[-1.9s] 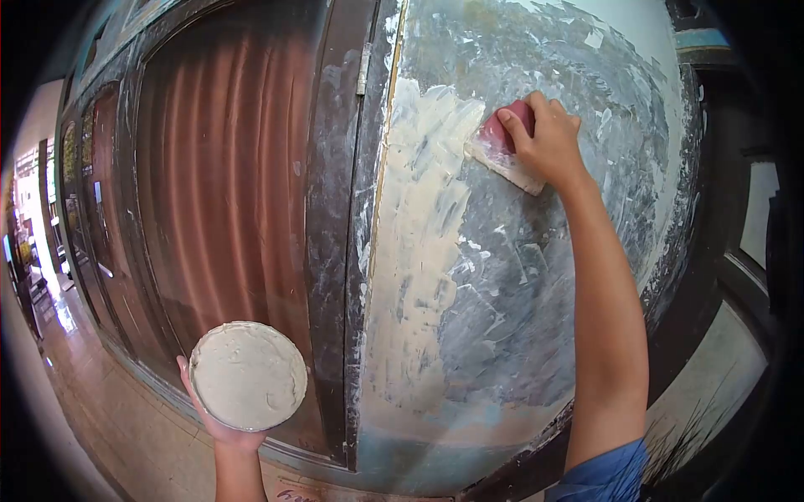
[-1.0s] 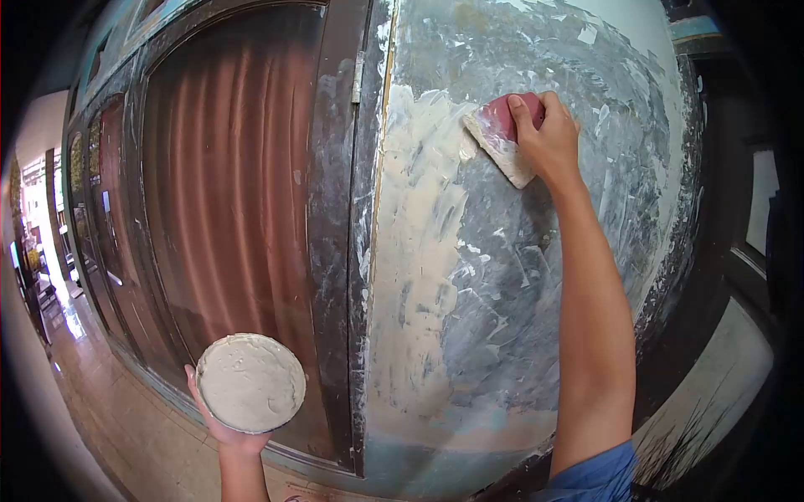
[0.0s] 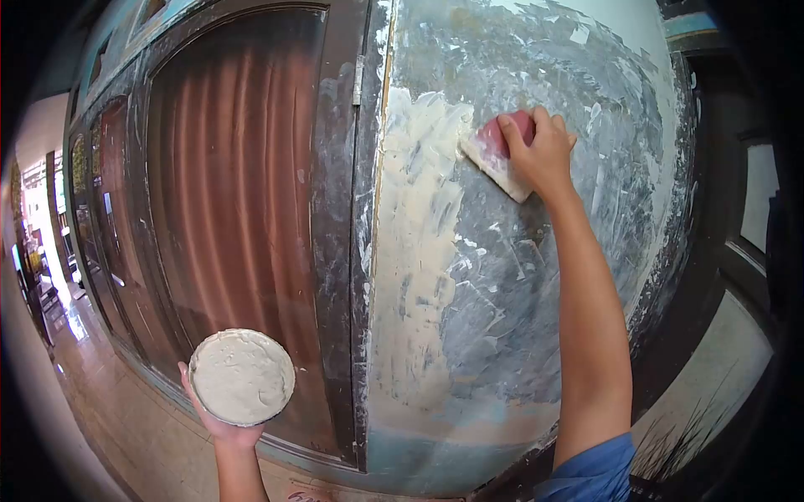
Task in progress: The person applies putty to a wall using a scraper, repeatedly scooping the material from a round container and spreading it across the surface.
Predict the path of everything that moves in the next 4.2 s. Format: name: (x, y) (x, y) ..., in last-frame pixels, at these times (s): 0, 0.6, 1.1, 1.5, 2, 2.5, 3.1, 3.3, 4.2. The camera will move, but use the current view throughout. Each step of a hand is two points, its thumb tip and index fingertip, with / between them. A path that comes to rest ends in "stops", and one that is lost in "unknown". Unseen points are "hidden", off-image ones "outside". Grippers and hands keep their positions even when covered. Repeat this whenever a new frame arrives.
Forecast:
round container of putty: (241, 378) (240, 376) (239, 367) (237, 368) (230, 371) (233, 373) (229, 379) stops
red plastic scraper: (500, 152) (501, 150) (496, 146) (502, 137) (499, 138) (493, 148) (493, 154) (512, 135) (511, 113)
left hand: (182, 364)/(222, 337) (177, 362)/(220, 335) (172, 354)/(216, 324) (168, 353)/(216, 322) (159, 359)/(204, 324) (160, 358)/(207, 324) (155, 368)/(200, 330) (155, 369)/(202, 332) (150, 371)/(195, 335)
right hand: (500, 121)/(524, 121) (502, 118)/(523, 118) (498, 113)/(519, 117) (505, 106)/(526, 113) (498, 109)/(518, 113) (485, 125)/(508, 122) (486, 126)/(508, 125) (522, 102)/(541, 112) (519, 80)/(537, 92)

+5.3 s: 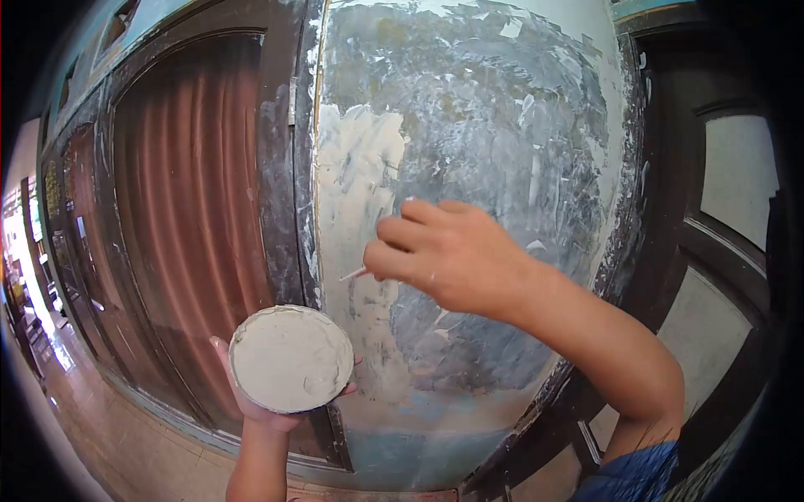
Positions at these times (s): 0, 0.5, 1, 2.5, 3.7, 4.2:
round container of putty: (291, 359) (308, 363) (307, 377) (274, 396) (259, 400) (258, 395)
red plastic scraper: (364, 269) (385, 327) (364, 335) (413, 257) (408, 269) (406, 279)
left hand: (213, 337)/(294, 307) (229, 336)/(312, 309) (224, 346)/(307, 320) (202, 372)/(278, 350) (190, 379)/(260, 355) (186, 372)/(261, 349)
right hand: (395, 268)/(384, 260) (400, 357)/(390, 350) (380, 363)/(368, 359) (416, 238)/(418, 236) (413, 251)/(417, 250) (415, 260)/(418, 259)

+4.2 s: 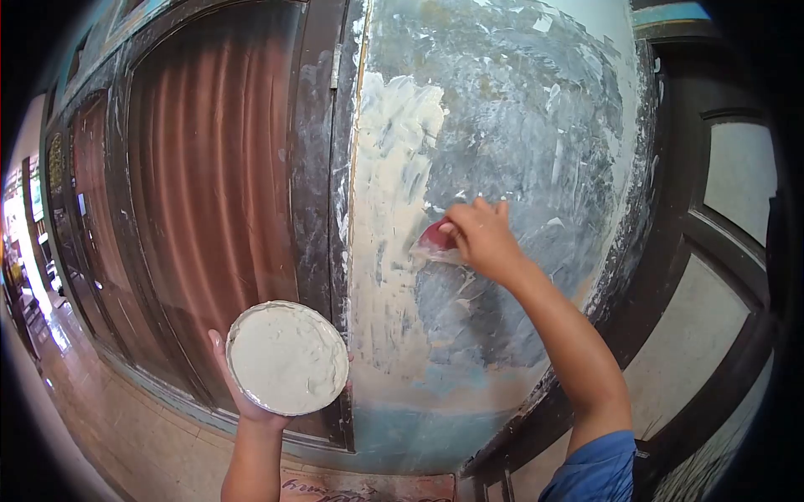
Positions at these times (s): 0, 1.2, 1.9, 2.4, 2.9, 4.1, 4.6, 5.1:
round container of putty: (286, 358) (321, 355) (329, 356) (327, 361) (325, 355) (301, 352) (288, 358) (286, 358)
red plastic scraper: (440, 243) hidden (394, 296) (384, 284) (437, 197) (463, 139) (464, 130) (468, 133)
left hand: (207, 333)/(292, 308) (244, 321)/(322, 305) (254, 324)/(329, 305) (248, 328)/(327, 305) (250, 325)/(336, 309) (230, 328)/(306, 309) (214, 337)/(283, 312) (206, 339)/(281, 309)

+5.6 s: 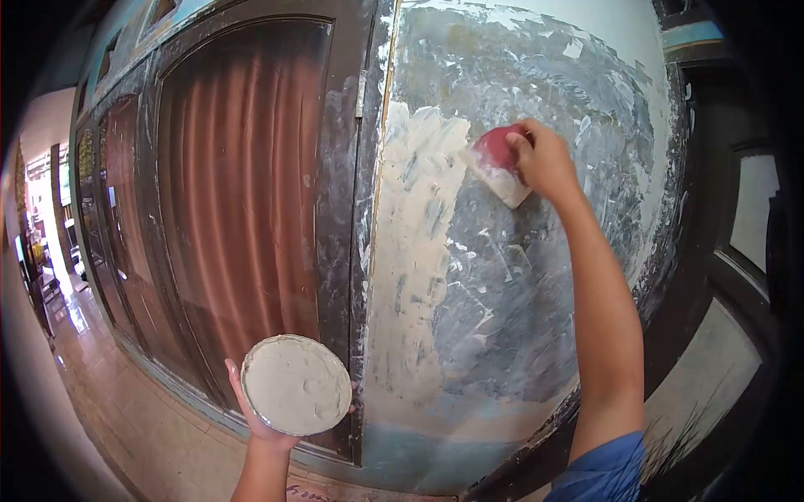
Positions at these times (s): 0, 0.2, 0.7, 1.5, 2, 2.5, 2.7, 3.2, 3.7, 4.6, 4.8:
round container of putty: (295, 385) (288, 388) (280, 387) (279, 383) (303, 380) (332, 380) (344, 377) (375, 354) (387, 358) (383, 395) (365, 407)
red plastic scraper: (499, 164) (493, 180) (499, 179) (475, 202) (475, 206) (470, 216) (503, 160) (482, 263) (479, 313) (462, 326) (479, 289)
left hand: (223, 363)/(297, 340) (217, 366)/(291, 343) (206, 364)/(286, 340) (202, 362)/(280, 335) (228, 353)/(308, 330) (258, 351)/(338, 334) (268, 347)/(355, 332) (303, 318)/(385, 308) (319, 316)/(389, 307) (316, 348)/(396, 347) (301, 363)/(380, 361)
right hand: (511, 136)/(512, 133) (502, 156)/(502, 152) (513, 153)/(515, 156) (481, 179)/(486, 173) (480, 186)/(486, 180) (475, 191)/(482, 183) (519, 135)/(525, 136) (514, 261)/(504, 250) (496, 356)/(472, 342) (476, 371)/(457, 352) (507, 305)/(503, 292)

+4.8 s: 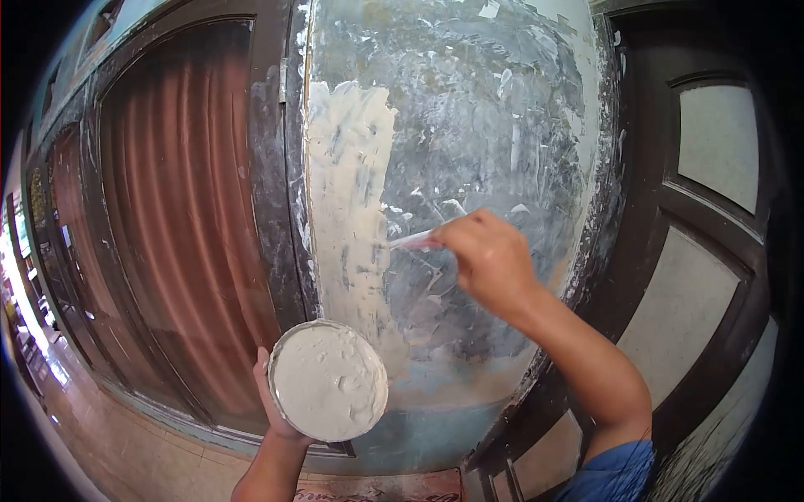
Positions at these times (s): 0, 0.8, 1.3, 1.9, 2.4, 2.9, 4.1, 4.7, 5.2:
round container of putty: (328, 380) (274, 395) (267, 389) (262, 388) (261, 386) hidden (307, 376) (319, 386) (323, 386)
red plastic scraper: (415, 241) (410, 271) (405, 288) (407, 261) (406, 260) (413, 253) (368, 344) (385, 327) (370, 319)
left hand: (257, 346)/(333, 332) (208, 374)/(271, 353) (205, 366)/(265, 347) (201, 365)/(259, 346) (200, 363)/(258, 343) unknown
right hand: (446, 253)/(439, 240) (417, 261)/(422, 259) (413, 282)/(417, 279) (416, 251)/(421, 250) (416, 254)/(420, 250) (423, 249)/(428, 247) (389, 378)/(369, 366) (403, 363)/(387, 347) (389, 345)/(374, 328)

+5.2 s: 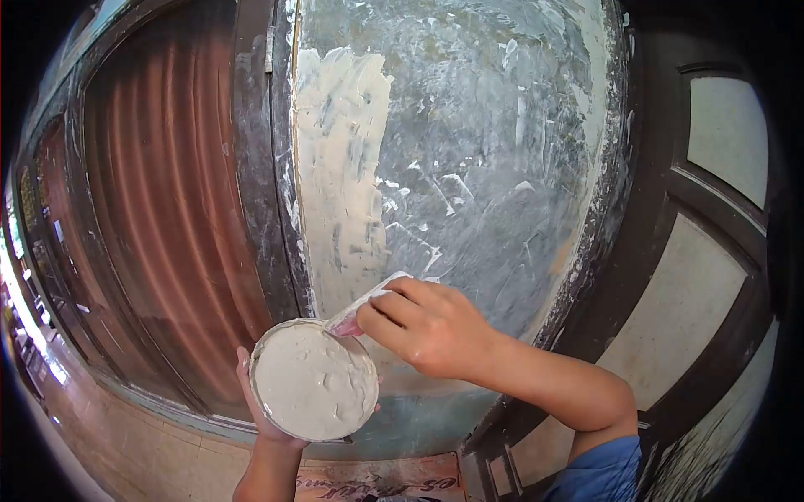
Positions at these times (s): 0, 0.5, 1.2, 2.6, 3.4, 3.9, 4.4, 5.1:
round container of putty: (314, 379) (290, 383) (280, 371) (254, 387) (262, 376) (284, 345) (312, 353) (357, 344)
red plastic scraper: (364, 306) (405, 269) (410, 257) (396, 286) (395, 247) (353, 310) (371, 304) (417, 292)
left hand: (235, 349)/(319, 326) (217, 357)/(300, 335) (210, 346)/(283, 322) (185, 371)/(252, 339) (192, 354)/(260, 329) (213, 320)/(273, 295) (236, 321)/(310, 301) (280, 321)/(348, 294)
right hand: (386, 335)/(369, 316) (414, 260)/(417, 254) (420, 247)/(423, 245) (408, 277)/(411, 273) (420, 242)/(422, 233) (384, 337)/(362, 325) (401, 338)/(380, 323) (440, 313)/(428, 306)

